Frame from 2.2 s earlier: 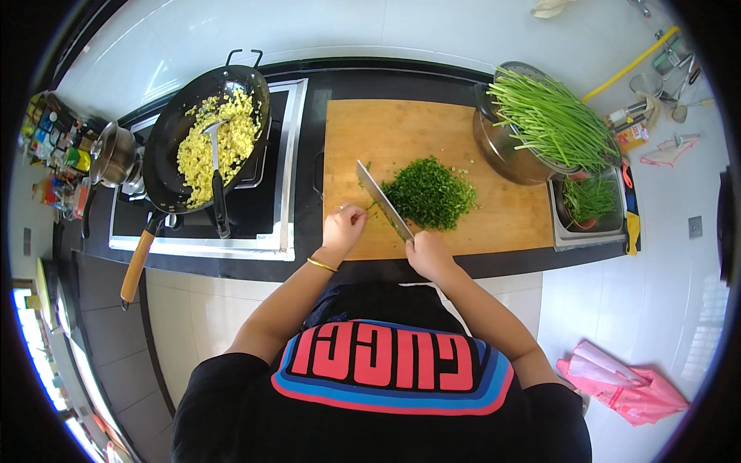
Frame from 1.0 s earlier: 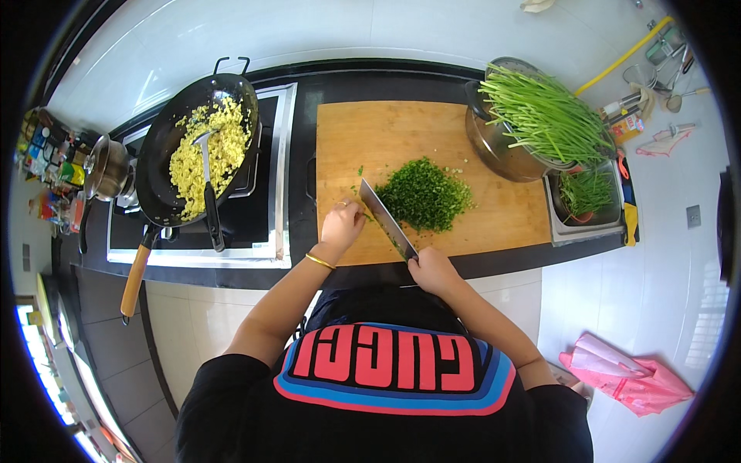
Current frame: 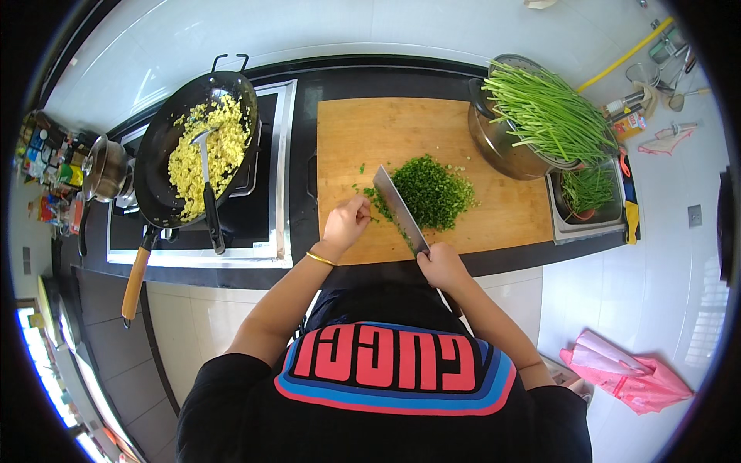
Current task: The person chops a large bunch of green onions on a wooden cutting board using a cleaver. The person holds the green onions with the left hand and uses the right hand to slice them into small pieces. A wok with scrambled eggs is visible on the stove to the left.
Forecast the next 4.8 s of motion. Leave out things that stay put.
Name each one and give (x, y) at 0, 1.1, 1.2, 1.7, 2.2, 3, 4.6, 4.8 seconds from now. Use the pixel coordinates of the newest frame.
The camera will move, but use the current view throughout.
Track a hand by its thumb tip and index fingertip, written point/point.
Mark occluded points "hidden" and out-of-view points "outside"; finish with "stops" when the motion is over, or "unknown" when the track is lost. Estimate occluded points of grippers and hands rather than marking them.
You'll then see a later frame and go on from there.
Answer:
steel cleaver with wooden handle: (401, 211) (396, 216) (396, 221) (422, 196) (416, 203) (393, 223) (413, 200) (419, 196)
left hand: (366, 217)/(366, 207) (367, 212)/(358, 209) (368, 212)/(359, 209) (367, 204)/(363, 197) (371, 204)/(371, 196) (374, 218)/(371, 217) (368, 207)/(373, 195) (388, 233)/(406, 214)
right hand: (420, 256)/(425, 263) (419, 258)/(426, 265) (417, 261)/(424, 267) (432, 240)/(436, 249) (431, 250)/(435, 258) (418, 265)/(423, 272) (419, 245)/(424, 258) (417, 240)/(421, 251)

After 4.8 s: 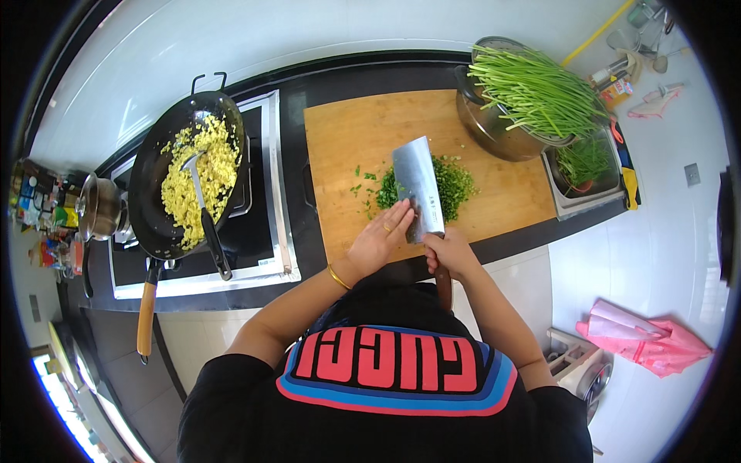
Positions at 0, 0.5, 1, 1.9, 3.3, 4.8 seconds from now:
steel cleaver with wooden handle: (419, 191) (425, 196) (442, 185) (476, 170) (447, 194) (485, 183)
pile of chopped green onions: (438, 188) (438, 188) (438, 188) (438, 188) (426, 187) (421, 190)
left hand: (392, 233)/(408, 211) (387, 230)/(406, 204) (367, 214)/(364, 207) (384, 211)/(380, 202) (391, 196)/(390, 191) (395, 201)/(375, 173)
right hand: (423, 236)/(428, 246) (427, 236)/(432, 247) (455, 230)/(462, 245) (499, 202)/(504, 210) (491, 214)/(493, 192) (501, 213)/(503, 230)

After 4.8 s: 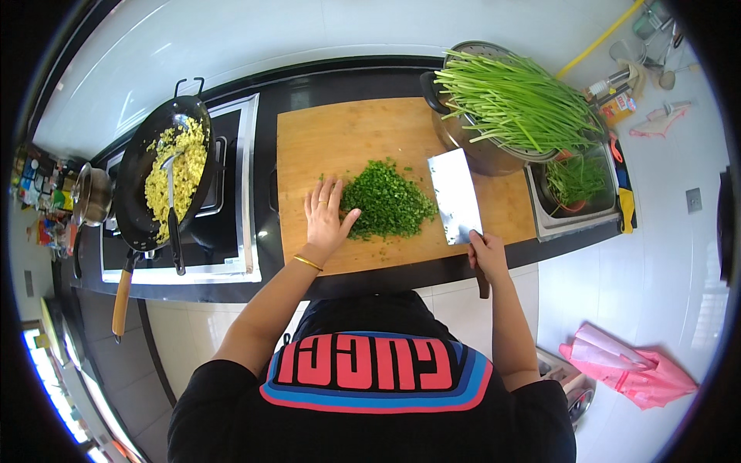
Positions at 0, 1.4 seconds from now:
steel cleaver with wooden handle: (456, 198) (397, 195)
left hand: (357, 211)/(339, 182) (399, 198)/(388, 170)
right hand: (471, 231)/(472, 249) (397, 227)/(400, 240)

